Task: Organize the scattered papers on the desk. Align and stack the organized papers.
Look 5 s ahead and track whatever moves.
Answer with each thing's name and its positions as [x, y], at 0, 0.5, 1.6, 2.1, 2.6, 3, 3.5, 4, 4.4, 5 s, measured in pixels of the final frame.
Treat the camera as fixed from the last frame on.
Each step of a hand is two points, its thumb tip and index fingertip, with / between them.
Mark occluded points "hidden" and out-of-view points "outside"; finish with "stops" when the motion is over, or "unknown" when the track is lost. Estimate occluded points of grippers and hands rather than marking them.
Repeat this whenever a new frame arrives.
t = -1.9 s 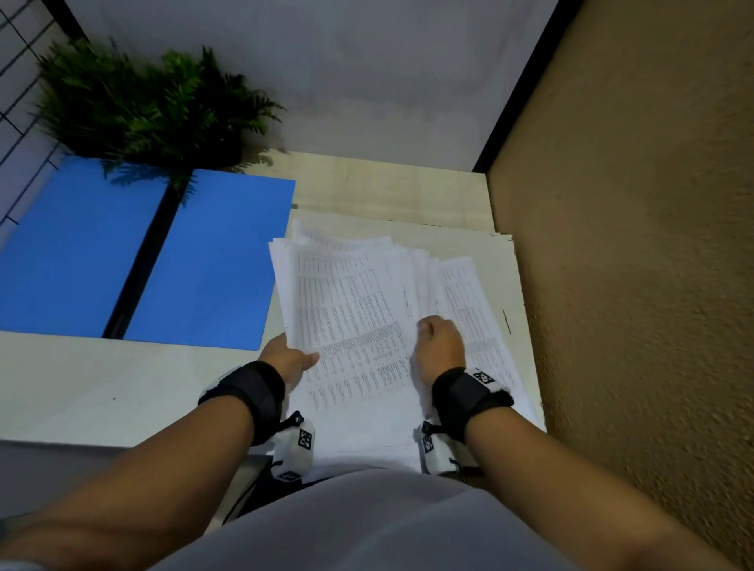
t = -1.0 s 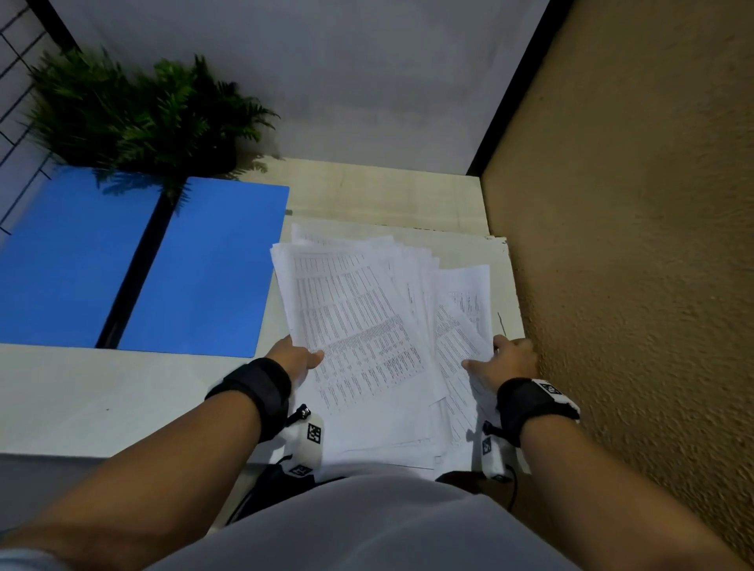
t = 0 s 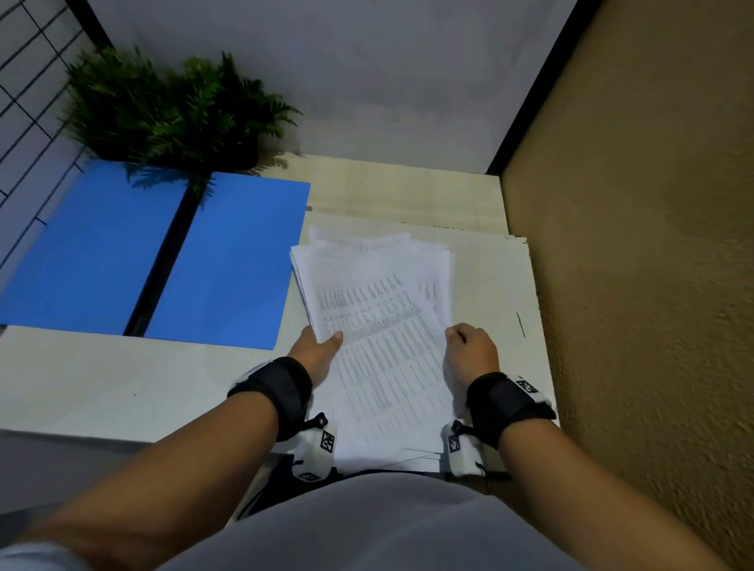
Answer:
stack of printed papers: [379, 341] [414, 288] [401, 236] [404, 243] [389, 250] [373, 254] [372, 259] [375, 256] [379, 256] [378, 262]
left hand: [345, 324]/[329, 324] [368, 315]/[365, 280] [351, 232]/[349, 203] [352, 232]/[356, 187] [322, 204]/[317, 160] [305, 158]/[319, 129] [304, 138]/[317, 143] [322, 149]/[325, 153] [308, 141]/[318, 148] [340, 217]/[320, 155]
right hand: [454, 329]/[447, 338] [441, 332]/[453, 300] [445, 259]/[460, 229] [453, 257]/[509, 208] [510, 215]/[525, 196] [459, 198]/[512, 138] [494, 182]/[486, 190] [467, 203]/[465, 182] [494, 203]/[513, 171] [475, 215]/[482, 192]

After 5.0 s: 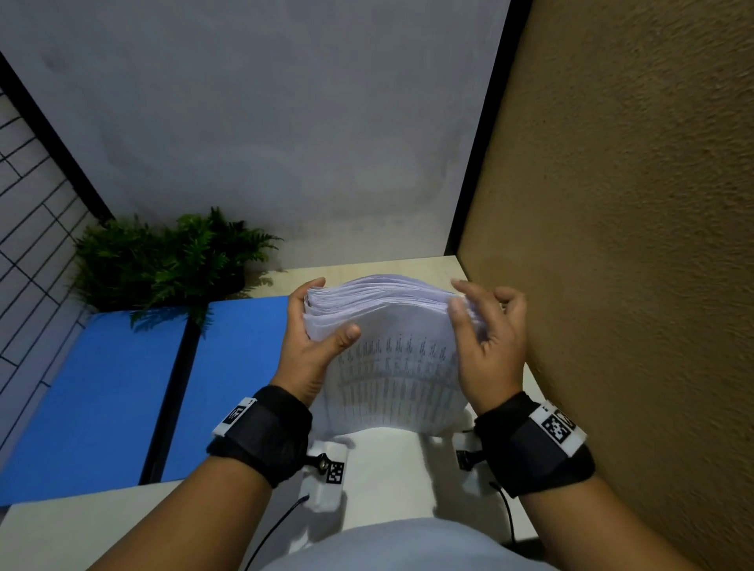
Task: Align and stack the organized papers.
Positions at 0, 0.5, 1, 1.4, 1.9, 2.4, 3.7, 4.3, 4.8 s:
stack of printed papers: [392, 356] [393, 353] [394, 350] [399, 350] [397, 338] [388, 352] [389, 334] [399, 346] [397, 346]
left hand: [362, 328]/[326, 281] [366, 328]/[324, 278] [374, 333]/[340, 291] [370, 331]/[349, 302] [369, 303]/[348, 285] [319, 284]/[320, 285] [380, 319]/[346, 288] [379, 334]/[357, 308] [372, 322]/[363, 301]
right hand: [457, 305]/[457, 286] [482, 302]/[469, 281] [425, 325]/[451, 291] [430, 324]/[491, 268] [433, 311]/[453, 289] [435, 313]/[450, 285] [416, 310]/[442, 277] [420, 359]/[431, 334] [420, 328]/[425, 325]

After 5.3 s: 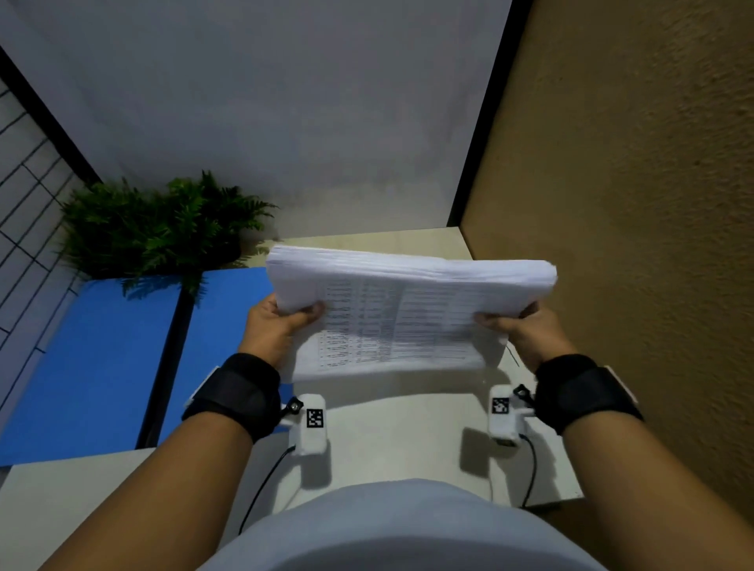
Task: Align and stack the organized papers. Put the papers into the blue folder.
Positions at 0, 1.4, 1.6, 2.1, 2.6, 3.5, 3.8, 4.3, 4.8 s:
stack of printed papers: [404, 312] [402, 345] [397, 346] [350, 343] [314, 301] [322, 373] [316, 375] hidden hidden
blue folder with black spine: [172, 359] [172, 359] [172, 359] [172, 359] [194, 372] [263, 394] [237, 389] [313, 375] [234, 391]
left hand: [322, 311]/[318, 294] [337, 342]/[325, 319] [338, 341]/[327, 321] [220, 337]/[210, 331] [203, 447]/[196, 447] [132, 464]/[96, 461] [148, 375]/[149, 347] [278, 417]/[271, 400] [171, 435]/[159, 437]
right hand: [476, 318]/[491, 293] [479, 345]/[490, 322] [478, 340]/[474, 309] [398, 324]/[399, 321] [349, 314]/[351, 301] [345, 382]/[374, 359] [337, 381]/[373, 364] [385, 367]/[376, 385] [292, 418]/[283, 422]

